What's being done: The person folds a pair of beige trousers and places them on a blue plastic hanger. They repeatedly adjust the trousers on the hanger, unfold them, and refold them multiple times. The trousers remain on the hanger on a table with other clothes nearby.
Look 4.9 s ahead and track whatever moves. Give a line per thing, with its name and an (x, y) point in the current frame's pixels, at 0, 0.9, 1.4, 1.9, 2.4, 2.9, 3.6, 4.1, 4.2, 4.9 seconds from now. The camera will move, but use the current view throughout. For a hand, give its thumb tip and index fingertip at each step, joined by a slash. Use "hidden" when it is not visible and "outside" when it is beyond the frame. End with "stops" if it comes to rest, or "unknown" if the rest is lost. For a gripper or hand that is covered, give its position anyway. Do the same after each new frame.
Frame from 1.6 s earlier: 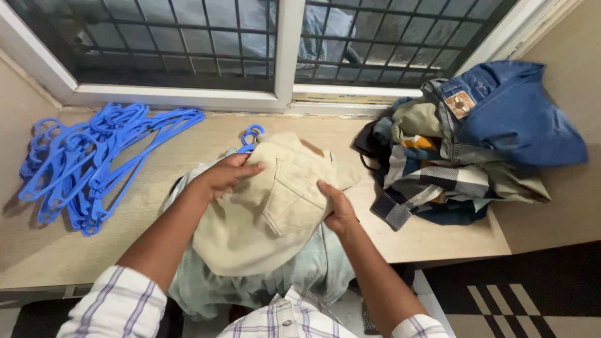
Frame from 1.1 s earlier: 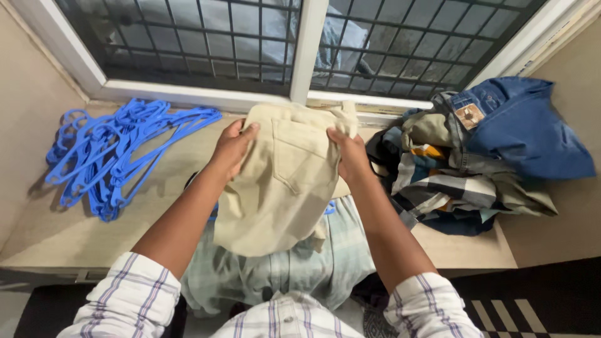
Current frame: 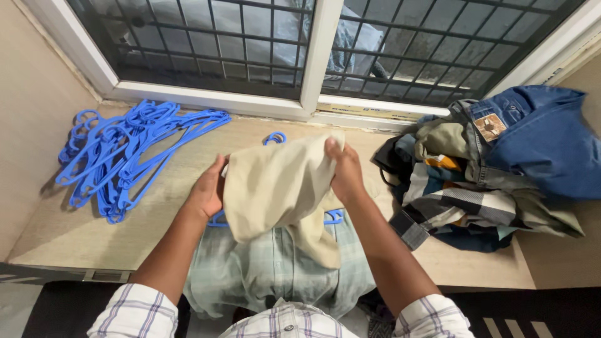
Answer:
beige trousers: (279, 192) (297, 148) (298, 141) (317, 129) (324, 55) (316, 53) (323, 76) (317, 115) (309, 118) (301, 63)
left hand: (222, 155)/(240, 157) (265, 97)/(274, 75) (259, 106)/(268, 92) (280, 67)/(277, 47) outside outside outside (288, 29)/outside (273, 21)/(273, 4) (250, 22)/outside
right hand: (331, 142)/(323, 144) (347, 112)/(347, 96) (343, 92)/(353, 74) (394, 56)/(454, 8) outside outside outside outside (382, 9)/outside (404, 26)/outside

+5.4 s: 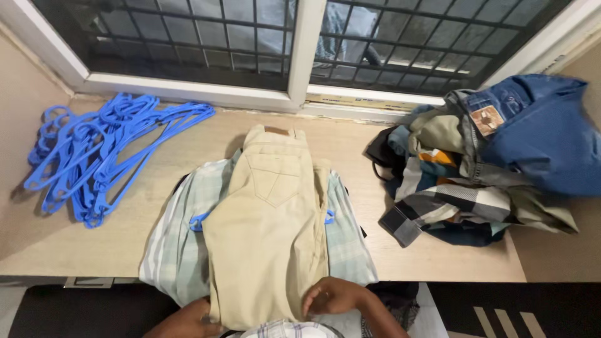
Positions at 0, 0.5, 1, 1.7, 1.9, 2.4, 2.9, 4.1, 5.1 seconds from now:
beige trousers: (268, 230) (270, 228) (273, 226) (291, 165) (295, 155) (282, 214) (277, 220) (294, 227) (287, 178)
left hand: (221, 327)/(229, 304) (232, 253)/(226, 251) (247, 244)/(238, 242) (250, 157)/(247, 135) (248, 169)/(245, 144) (244, 235)/(249, 235) (239, 227)/(217, 220) (248, 219)/(255, 205) (237, 158)/(242, 142)
right hand: (312, 311)/(304, 312) (298, 244)/(320, 237) (300, 239)/(319, 236) (351, 151)/(351, 142) (373, 153)/(367, 141) (322, 239)/(316, 231) (318, 228)/(314, 219) (357, 219)/(351, 199) (350, 149)/(376, 114)

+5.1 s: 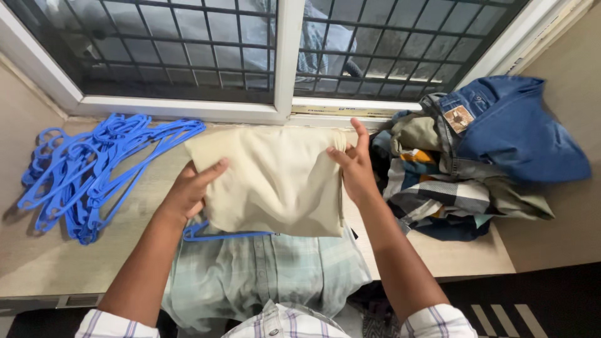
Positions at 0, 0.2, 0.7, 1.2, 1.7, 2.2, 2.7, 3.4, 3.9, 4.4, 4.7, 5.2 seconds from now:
beige trousers: (274, 180) (271, 178) (264, 221) (252, 193) (248, 197) (237, 197) (238, 184) (240, 176) (237, 164) (230, 169) (238, 179) (241, 190)
blue plastic hanger: (225, 234) (225, 234) (225, 234) (225, 234) (225, 234) (294, 209) (290, 198) (313, 195) (270, 193) (280, 178) (290, 172) (296, 176)
left hand: (227, 163)/(230, 149) (218, 157)/(223, 143) (200, 206)/(205, 185) (215, 207)/(198, 198) (236, 225)/(220, 213) (193, 226)/(179, 208) (257, 248)/(251, 203) (220, 174)/(216, 170) (204, 144)/(213, 134) (198, 157)/(213, 143) (217, 191)/(238, 187) (249, 233)/(264, 232)
right hand: (330, 150)/(352, 118) (340, 150)/(356, 116) (337, 186)/(334, 159) (317, 186)/(323, 172) (285, 220)/(285, 218) (303, 226)/(309, 209) (312, 194)/(318, 196) (386, 192)/(386, 191) (330, 202)/(332, 204) (337, 193)/(339, 194) (325, 184)/(327, 186) (318, 187)/(319, 187)

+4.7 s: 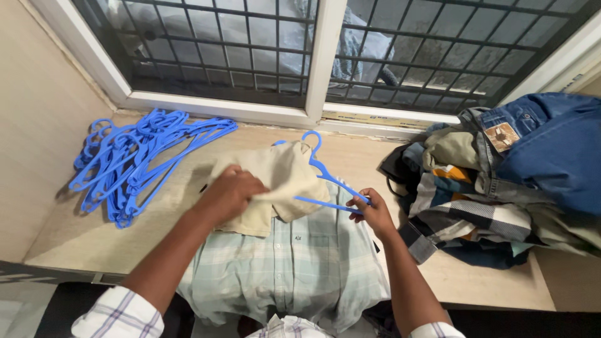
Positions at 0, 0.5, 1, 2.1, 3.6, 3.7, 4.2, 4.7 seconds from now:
beige trousers: (268, 186) (269, 196) (270, 202) (263, 209) (270, 219) (272, 220) (260, 215) (261, 219)
blue plastic hanger: (321, 185) (326, 188) (327, 187) (335, 154) (246, 143) (215, 133) stops
left hand: (246, 196)/(267, 194) (273, 240)/(289, 240) (269, 246)/(285, 239) (266, 188)/(261, 163) (258, 224)/(267, 215) (260, 216)/(267, 205) (254, 190)/(258, 170) (241, 191)/(241, 175)
right hand: (355, 197)/(356, 199) (346, 198)/(347, 199) (337, 196)/(340, 194) (365, 198)/(365, 199) (292, 164)/(297, 156) (283, 168)/(282, 164) (288, 201)/(283, 187) (297, 188)/(291, 175)

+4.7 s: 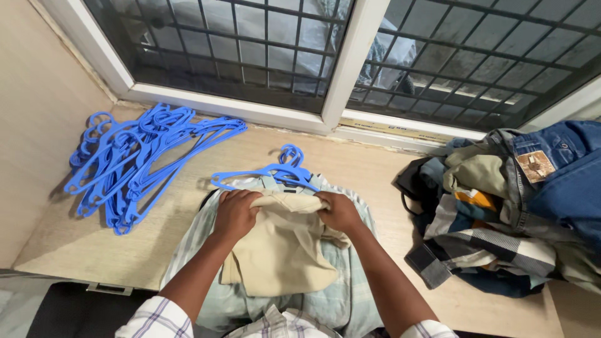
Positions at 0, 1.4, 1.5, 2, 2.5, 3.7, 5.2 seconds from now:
beige trousers: (280, 244) (294, 246) (288, 245) (283, 246) (279, 247) (275, 241) (257, 245)
left hand: (260, 211)/(261, 195) (295, 210)/(296, 205) (288, 199)/(280, 183) (257, 213)/(267, 188) (242, 196)/(232, 175) (290, 203)/(294, 180) (241, 169)/(236, 172)
right hand: (320, 213)/(314, 198) (327, 220)/(320, 200) (321, 224)/(313, 203) (330, 215)/(325, 207) (335, 220)/(330, 197) (327, 176)/(321, 164) (302, 218)/(299, 197)

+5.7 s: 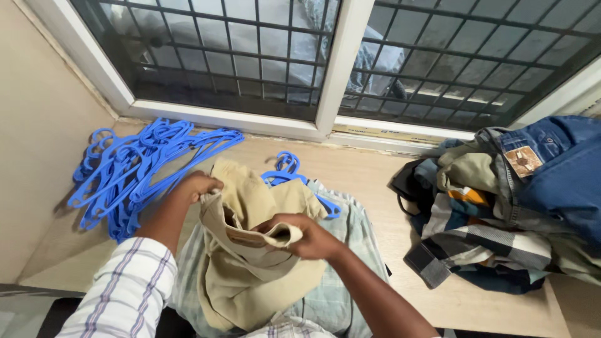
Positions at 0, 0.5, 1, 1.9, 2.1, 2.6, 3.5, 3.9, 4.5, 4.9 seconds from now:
beige trousers: (255, 252) (273, 234) (298, 207) (313, 148) (313, 138) (314, 167) (302, 163) (313, 161) (327, 157) (324, 127)
left hand: (226, 185)/(224, 185) (268, 181)/(282, 178) (261, 129)/(269, 117) (271, 41)/(279, 38) (260, 15)/(282, 22) (274, 140)/(283, 142) (282, 106)/(260, 72) (288, 84)/(272, 38) (311, 106)/(317, 96) (316, 17)/(316, 3)
right hand: (274, 250)/(267, 234) (308, 175)/(306, 162) (341, 128)/(351, 117) (370, 56)/(373, 48) (389, 24)/(389, 19) (387, 100)/(362, 112) (373, 110)/(396, 79) (384, 78)/(422, 46) (400, 61)/(445, 16) (440, 26)/outside

